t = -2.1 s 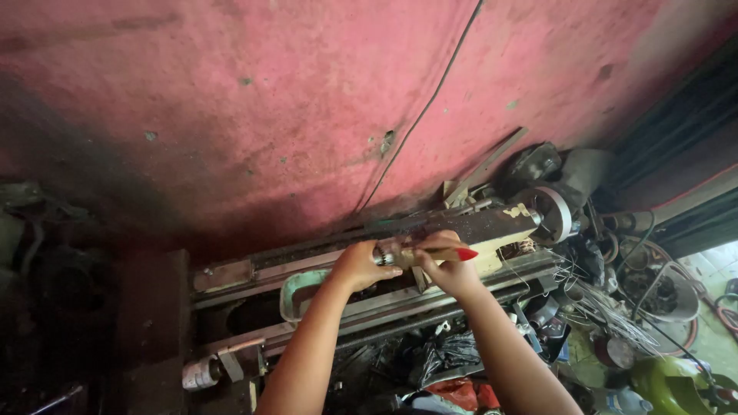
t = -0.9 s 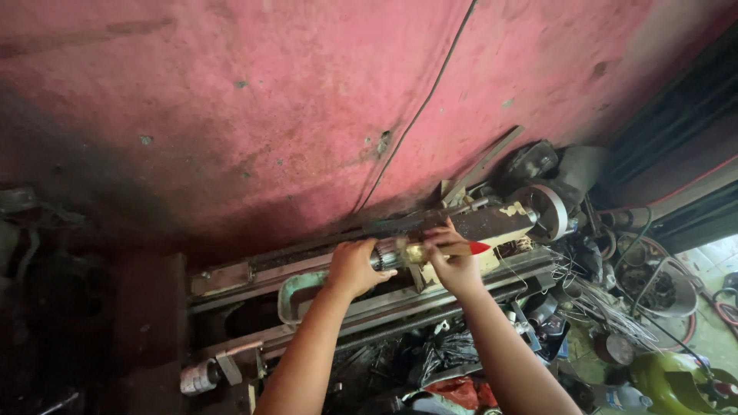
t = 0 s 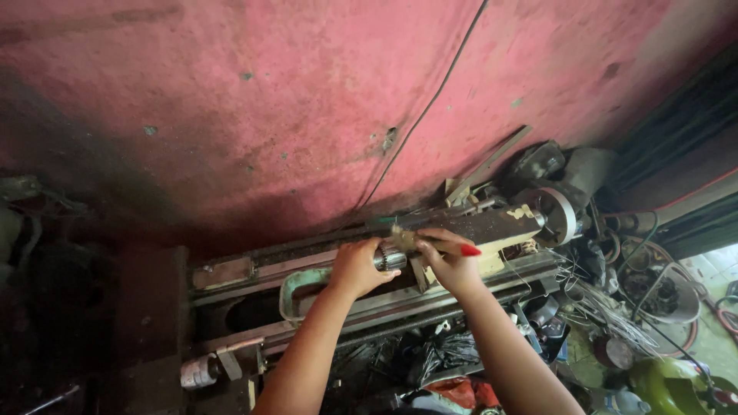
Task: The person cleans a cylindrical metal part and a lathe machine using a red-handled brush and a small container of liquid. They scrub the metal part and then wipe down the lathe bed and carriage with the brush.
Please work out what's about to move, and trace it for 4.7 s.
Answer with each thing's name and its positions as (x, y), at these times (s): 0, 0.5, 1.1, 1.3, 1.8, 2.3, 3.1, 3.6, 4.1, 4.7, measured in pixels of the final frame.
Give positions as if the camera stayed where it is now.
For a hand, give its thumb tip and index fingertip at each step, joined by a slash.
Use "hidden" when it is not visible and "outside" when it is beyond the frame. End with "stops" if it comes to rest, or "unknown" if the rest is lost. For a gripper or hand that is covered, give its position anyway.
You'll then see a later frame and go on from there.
red-handled brush: (438, 244) (430, 272) (424, 287) (429, 283) (427, 285) (429, 283) (417, 288) (413, 289) (414, 285) (414, 279)
left hand: (395, 274)/(384, 246) (395, 275)/(384, 247) (395, 276)/(380, 250) (395, 277)/(379, 253) (400, 276)/(381, 252) (410, 277)/(395, 257) (393, 276)/(386, 243) stops
right hand: (416, 243)/(416, 235) (419, 265)/(406, 261) (405, 285)/(398, 276) (415, 281)/(408, 277) (412, 282)/(408, 280) (413, 285)/(410, 281) (401, 280)/(394, 284) (398, 282)/(391, 282) (400, 275)/(389, 278) (398, 285)/(388, 271)

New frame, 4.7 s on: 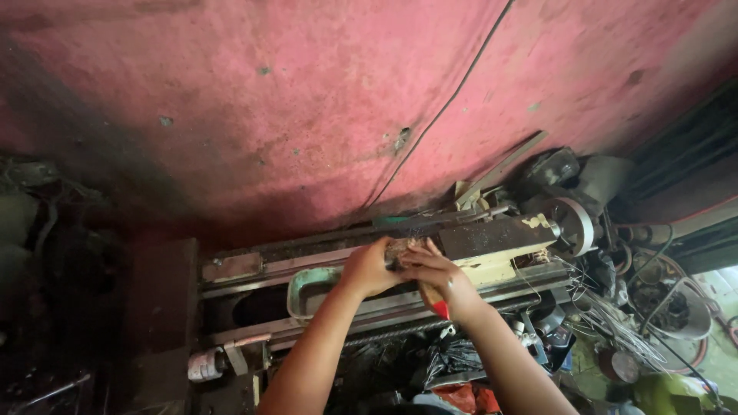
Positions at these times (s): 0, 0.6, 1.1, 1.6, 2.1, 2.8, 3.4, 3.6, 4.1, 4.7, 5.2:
red-handled brush: (427, 286) (436, 279) (433, 291) (435, 294) (427, 295) (433, 290) (442, 296) (451, 290) (453, 292) (442, 294) (441, 299)
right hand: (411, 291)/(401, 276) (424, 280)/(406, 278) (422, 281)/(413, 288) (421, 284)/(412, 292) (414, 283)/(405, 289) (420, 280)/(414, 285) (429, 284)/(419, 293) (439, 279)/(428, 285) (442, 280)/(431, 287) (429, 290)/(419, 287) (425, 290)/(417, 298)

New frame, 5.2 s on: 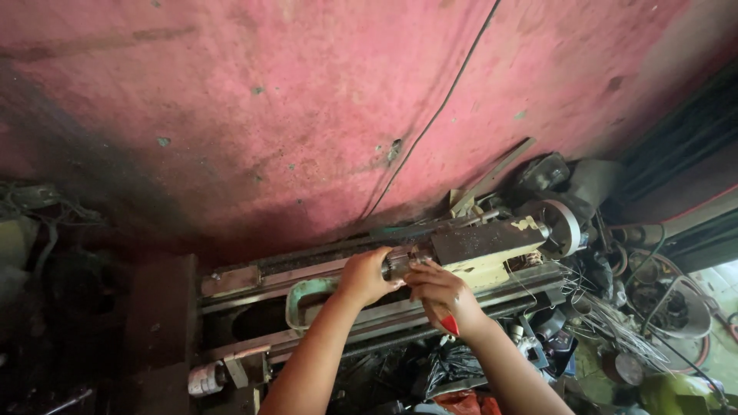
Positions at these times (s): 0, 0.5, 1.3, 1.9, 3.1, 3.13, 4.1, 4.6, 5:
red-handled brush: (434, 300) (432, 308) (420, 306) (420, 305) (418, 300) (417, 301) (454, 286) (419, 309) (437, 309)
left hand: (398, 285)/(392, 251) (399, 283)/(396, 249) (394, 283)/(400, 249) (397, 281)/(395, 251) (403, 282)/(395, 253) (403, 282)/(395, 253) (416, 321)/(399, 321) (399, 291)/(379, 268) (405, 300)/(389, 243)
right hand: (418, 292)/(411, 300) (414, 309)/(411, 304) (403, 309)/(397, 300) (406, 295)/(398, 299) (405, 290)/(395, 290) (406, 291)/(397, 292) (440, 278)/(429, 280) (398, 306)/(392, 296) (422, 300)/(414, 302)

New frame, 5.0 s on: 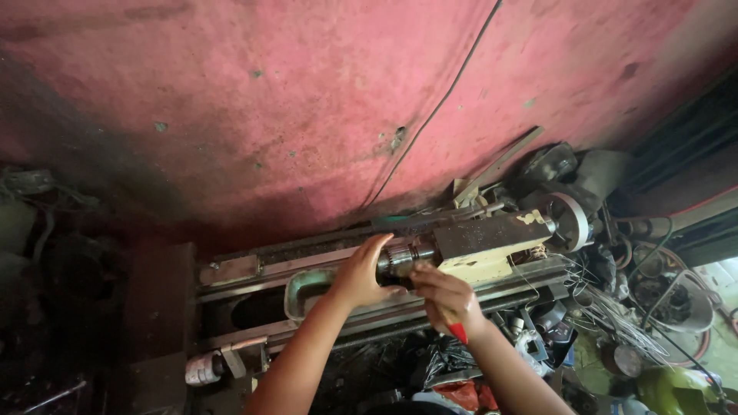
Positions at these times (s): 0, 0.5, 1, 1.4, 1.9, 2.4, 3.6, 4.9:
red-handled brush: (438, 304) (404, 317) (452, 275) (408, 300) (448, 285) (423, 303) (436, 277) (420, 271)
left hand: (406, 293)/(391, 235) (385, 290)/(393, 238) (403, 290)/(393, 241) (391, 278)/(392, 242) (409, 283)/(398, 239) (405, 275)/(394, 241) (399, 278)/(397, 238) (406, 275)/(397, 243)
right hand: (423, 295)/(414, 296) (393, 304)/(381, 305) (436, 269)/(434, 264) (398, 292)/(392, 288) (433, 272)/(430, 265) (411, 292)/(402, 287) (418, 272)/(415, 265) (409, 265)/(400, 254)

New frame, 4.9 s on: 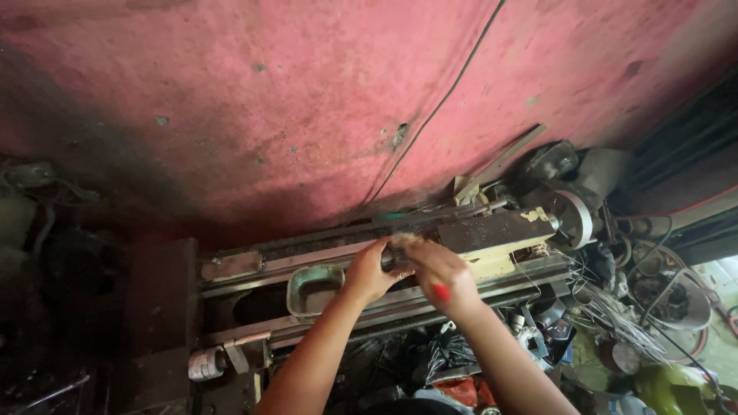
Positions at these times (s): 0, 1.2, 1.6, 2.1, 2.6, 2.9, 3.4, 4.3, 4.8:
red-handled brush: (424, 269) (421, 279) (452, 253) (447, 253) (433, 270) (445, 291) (458, 274) (448, 253) (432, 294)
left hand: (409, 273)/(399, 241) (402, 277)/(399, 239) (414, 269)/(401, 238) (414, 266)/(404, 240) (414, 268)/(403, 239) (404, 270)/(408, 240) (409, 267)/(413, 252) (403, 298)/(385, 298) (404, 277)/(401, 236)
right hand: (413, 263)/(404, 251) (400, 278)/(398, 272) (434, 248)/(433, 242) (429, 251)/(428, 243) (419, 259)/(416, 253) (422, 287)/(417, 279) (438, 268)/(438, 257) (427, 246)/(426, 239) (412, 285)/(406, 276)

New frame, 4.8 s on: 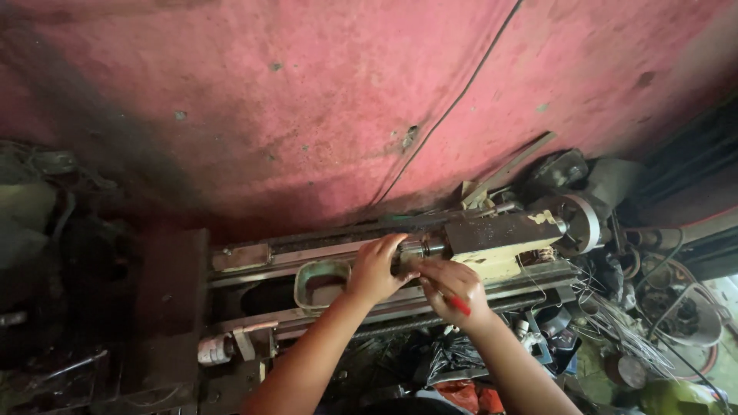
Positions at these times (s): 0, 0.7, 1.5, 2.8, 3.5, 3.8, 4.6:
red-handled brush: (438, 288) (410, 307) (315, 328) (135, 385) (160, 382) (165, 330) (133, 299)
left hand: (410, 274)/(409, 233) (382, 283)/(374, 252) (324, 354)/(318, 333) (88, 394)/(66, 352) (101, 413)/(69, 340) (109, 403)/(51, 329) (107, 394)/(38, 332)
right hand: (419, 279)/(413, 270) (400, 301)/(394, 291) (300, 337)/(291, 322) (110, 394)/(99, 384) (141, 381)/(134, 373) (140, 341)/(142, 330) (107, 318)/(115, 306)

